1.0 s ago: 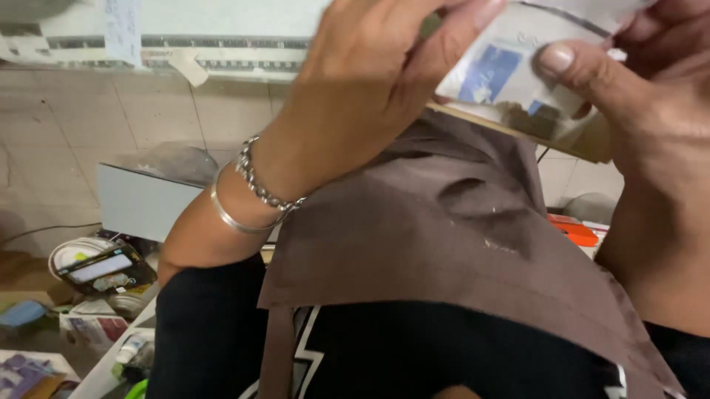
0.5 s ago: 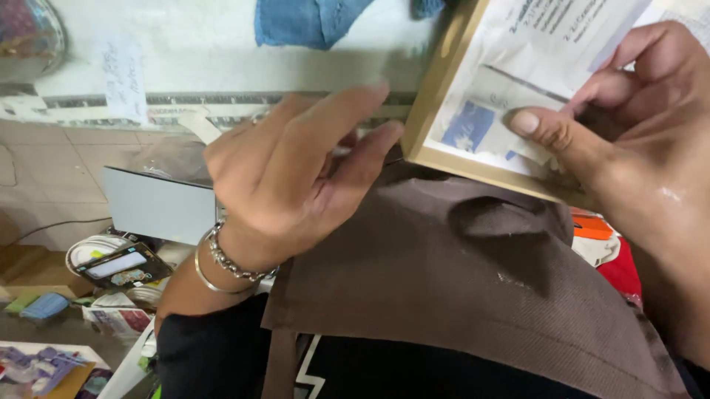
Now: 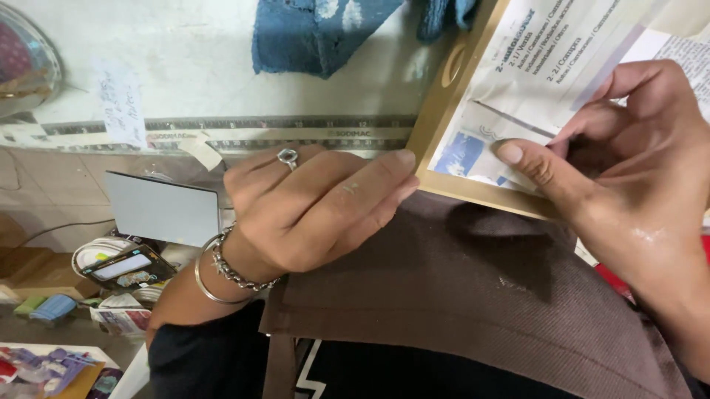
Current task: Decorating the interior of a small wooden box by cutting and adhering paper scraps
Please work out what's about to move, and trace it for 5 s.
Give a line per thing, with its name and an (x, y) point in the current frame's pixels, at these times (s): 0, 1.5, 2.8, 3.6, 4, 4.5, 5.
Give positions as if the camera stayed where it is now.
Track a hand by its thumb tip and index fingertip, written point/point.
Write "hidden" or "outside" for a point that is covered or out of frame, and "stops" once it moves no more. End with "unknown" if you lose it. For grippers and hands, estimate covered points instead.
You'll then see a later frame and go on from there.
small wooden box: (593, 100) (606, 98) (660, 87) (700, 83) outside (702, 91) (697, 88)
newspaper lining sheet: (593, 72) (601, 72) (650, 65) (678, 69) (695, 68) (686, 76) (670, 82)
left hand: (410, 171)/(404, 159) (477, 129)/(473, 115) (446, 143)/(424, 158) (548, 221)/outside (580, 186)/outside (569, 182)/outside (551, 188)/outside
right hand: (504, 148)/(591, 97) (502, 153)/(598, 98) (503, 146)/(610, 83) (535, 127)/(566, 30) (547, 129)/(580, 37) (539, 133)/(576, 35) (568, 97)/(567, 16)

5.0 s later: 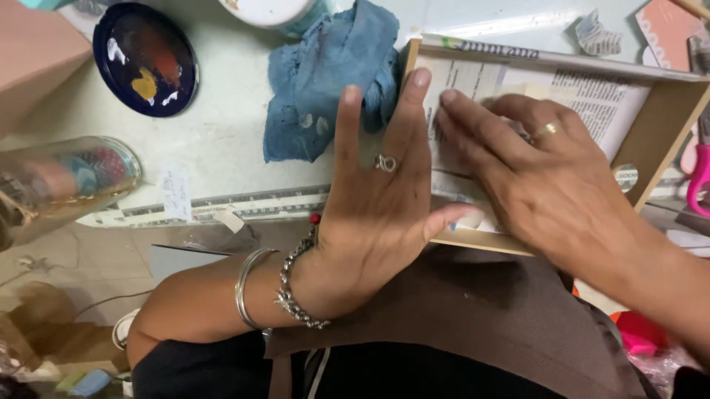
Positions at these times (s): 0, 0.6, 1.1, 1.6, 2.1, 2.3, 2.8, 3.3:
small wooden box: (544, 146) (513, 139) (506, 156) (517, 164) (516, 180) (514, 183) (483, 181) (523, 178)
newspaper lining sheet: (527, 144) (498, 140) (496, 148) (506, 153) (499, 174) (498, 177) (478, 166) (502, 169)
left hand: (481, 222)/(425, 98) (444, 260)/(387, 191) (366, 226)/(375, 234) (391, 227)/(387, 236) (379, 228)/(375, 252) (387, 228)/(381, 242) (386, 217)/(370, 223) (410, 243)/(393, 217)
right hand: (471, 158)/(453, 111) (421, 133)/(410, 87) (424, 183)/(396, 175) (430, 216)/(387, 224) (412, 148)/(397, 104) (417, 140)/(396, 99) (430, 204)/(387, 199) (451, 359)/(431, 285)

